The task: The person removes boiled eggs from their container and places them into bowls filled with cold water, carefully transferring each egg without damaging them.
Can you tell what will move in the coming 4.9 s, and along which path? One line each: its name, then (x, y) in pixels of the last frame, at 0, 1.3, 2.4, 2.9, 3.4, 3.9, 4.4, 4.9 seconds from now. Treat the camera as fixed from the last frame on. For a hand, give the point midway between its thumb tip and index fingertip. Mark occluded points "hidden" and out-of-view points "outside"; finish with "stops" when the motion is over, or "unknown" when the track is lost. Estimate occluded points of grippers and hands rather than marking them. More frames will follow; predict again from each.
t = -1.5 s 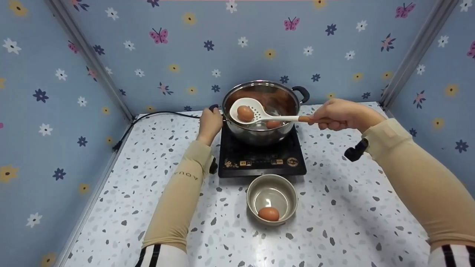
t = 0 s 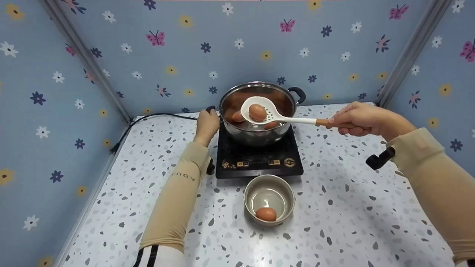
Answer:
white slotted spoon with wooden handle: (281, 117) (287, 126) (287, 148) (290, 159) (291, 172) (292, 179) stops
brown egg: (258, 113) (263, 123) (261, 152) (265, 163) (268, 180) (269, 191) (269, 195) (268, 197)
right hand: (322, 122) (335, 130) (339, 144) (340, 152) (338, 163) (338, 168) (337, 170) (334, 171)

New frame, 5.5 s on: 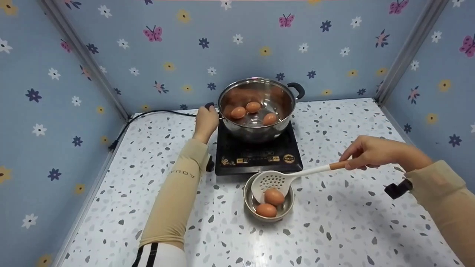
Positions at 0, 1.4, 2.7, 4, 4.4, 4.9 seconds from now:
white slotted spoon with wooden handle: (291, 177) (290, 162) (284, 124) (282, 102) (279, 103) (274, 99)
right hand: (336, 165) (338, 153) (334, 133) (319, 114) (312, 114) (302, 110)

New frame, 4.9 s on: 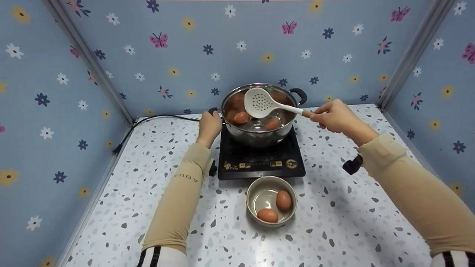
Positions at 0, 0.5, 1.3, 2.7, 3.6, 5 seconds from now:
white slotted spoon with wooden handle: (277, 105) (271, 103) (269, 105) (262, 122) (264, 120) (274, 120)
brown egg: (241, 117) (241, 117) (239, 119) (235, 125) (239, 116) (250, 114)
right hand: (305, 115) (295, 113) (291, 114) (294, 120) (297, 121) (312, 125)

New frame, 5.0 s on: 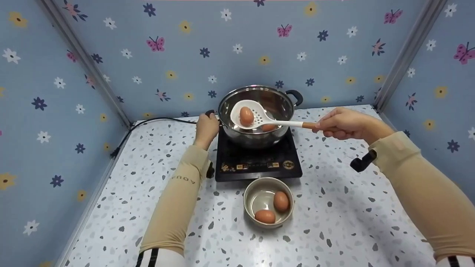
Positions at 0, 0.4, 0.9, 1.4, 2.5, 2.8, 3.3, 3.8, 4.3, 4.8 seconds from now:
white slotted spoon with wooden handle: (270, 122) (272, 122) (275, 123) (278, 125) (282, 134) (282, 140) (283, 153) (286, 164) (289, 179) (289, 179)
brown egg: (246, 116) (257, 114) (262, 117) (265, 119) (269, 129) (269, 134) (270, 150) (256, 170) (264, 189) (263, 193)
right hand: (308, 126) (310, 126) (316, 128) (321, 129) (331, 137) (332, 140) (333, 149) (335, 158) (336, 167) (334, 168)

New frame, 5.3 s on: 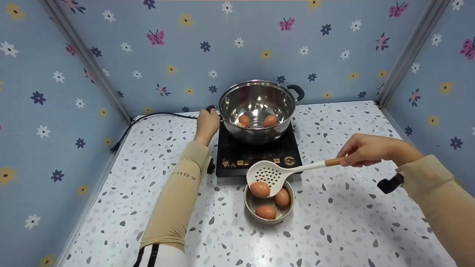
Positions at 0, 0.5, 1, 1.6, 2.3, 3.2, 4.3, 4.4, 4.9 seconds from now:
white slotted spoon with wooden handle: (288, 172) (286, 172) (287, 167) (285, 148) (284, 116) (281, 98) (275, 102) (275, 103) (273, 107)
brown egg: (260, 189) (258, 200) (255, 202) stops
right hand: (333, 163) (333, 163) (334, 159) (335, 145) (333, 125) (322, 109) (302, 109) (300, 109) (296, 113)

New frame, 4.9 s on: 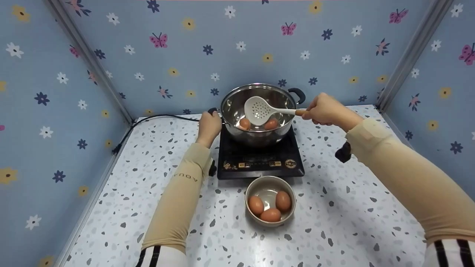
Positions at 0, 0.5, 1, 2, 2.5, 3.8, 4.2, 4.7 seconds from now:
white slotted spoon with wooden handle: (275, 110) (268, 116) (265, 124) (263, 121) (265, 119) (277, 117) (281, 122) (284, 128)
brown egg: (245, 124) (238, 126) (237, 124) (235, 118) (238, 114) (251, 111) (253, 115) (262, 120)
right hand: (298, 116) (292, 119) (295, 121) (295, 122) (299, 122) (317, 122) (322, 126) (328, 133)

